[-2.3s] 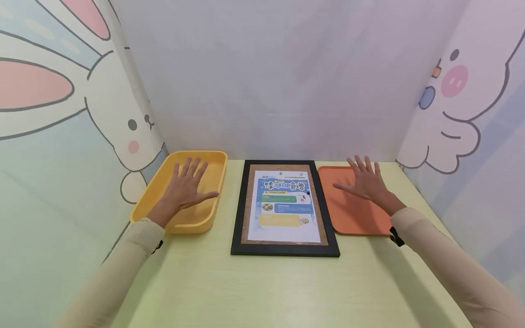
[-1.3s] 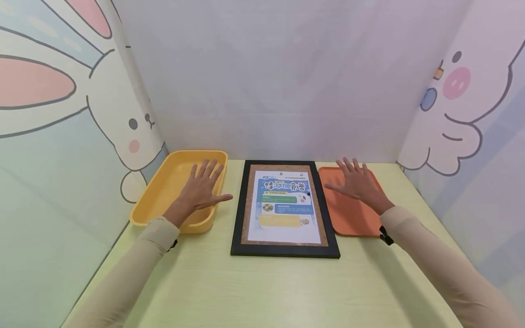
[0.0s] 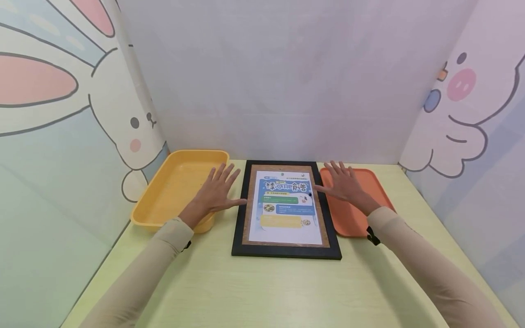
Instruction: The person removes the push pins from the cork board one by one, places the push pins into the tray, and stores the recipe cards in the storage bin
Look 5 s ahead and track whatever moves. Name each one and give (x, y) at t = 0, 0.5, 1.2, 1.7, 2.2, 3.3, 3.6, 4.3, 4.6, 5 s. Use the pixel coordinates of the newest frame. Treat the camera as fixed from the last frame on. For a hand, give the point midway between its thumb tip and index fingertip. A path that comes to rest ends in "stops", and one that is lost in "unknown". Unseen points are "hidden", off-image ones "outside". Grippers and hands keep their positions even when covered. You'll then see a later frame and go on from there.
right hand: (323, 176) (318, 177) (310, 177) (306, 177) (300, 178) (290, 180) stops

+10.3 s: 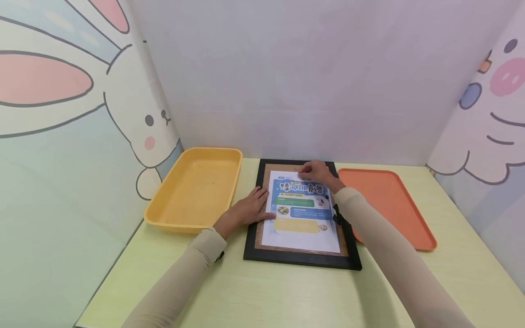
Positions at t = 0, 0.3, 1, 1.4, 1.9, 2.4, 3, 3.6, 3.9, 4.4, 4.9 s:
small metallic push pin: (299, 175) (298, 175) (301, 173) (306, 172) (310, 171) (316, 171) (324, 170) (333, 171) (337, 173) stops
right hand: (300, 175) (300, 175) (302, 173) (307, 172) (312, 172) (318, 170) (327, 172) (336, 172) (341, 173) (343, 174) (345, 176)

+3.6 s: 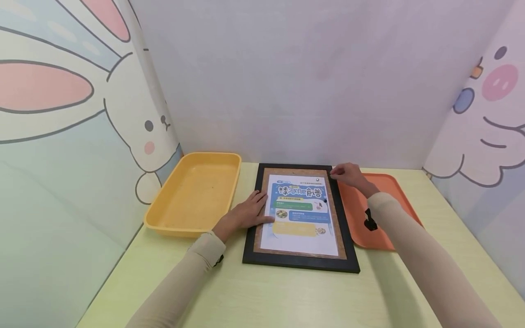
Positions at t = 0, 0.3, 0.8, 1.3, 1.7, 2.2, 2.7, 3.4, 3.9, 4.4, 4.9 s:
small metallic push pin: (331, 175) (335, 176) (337, 177) (337, 177) (338, 179) (340, 181) (340, 182) hidden hidden hidden hidden
right hand: (334, 176) (338, 176) (341, 177) (343, 179) (343, 181) (344, 181) (344, 181) (344, 182) (343, 180) (340, 179) (337, 179)

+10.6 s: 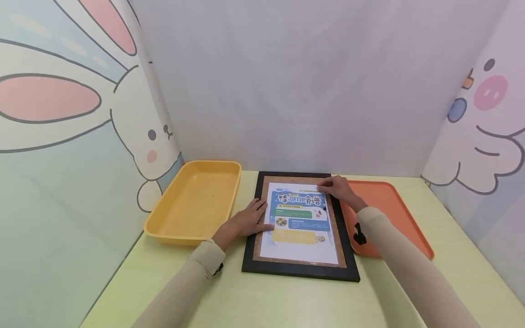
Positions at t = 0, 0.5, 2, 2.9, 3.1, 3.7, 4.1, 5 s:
small pale push pin: (318, 187) (322, 186) (340, 190) (339, 193) (340, 193) (340, 193) hidden hidden
right hand: (320, 188) (323, 187) (343, 190) (343, 193) (343, 193) (343, 194) stops

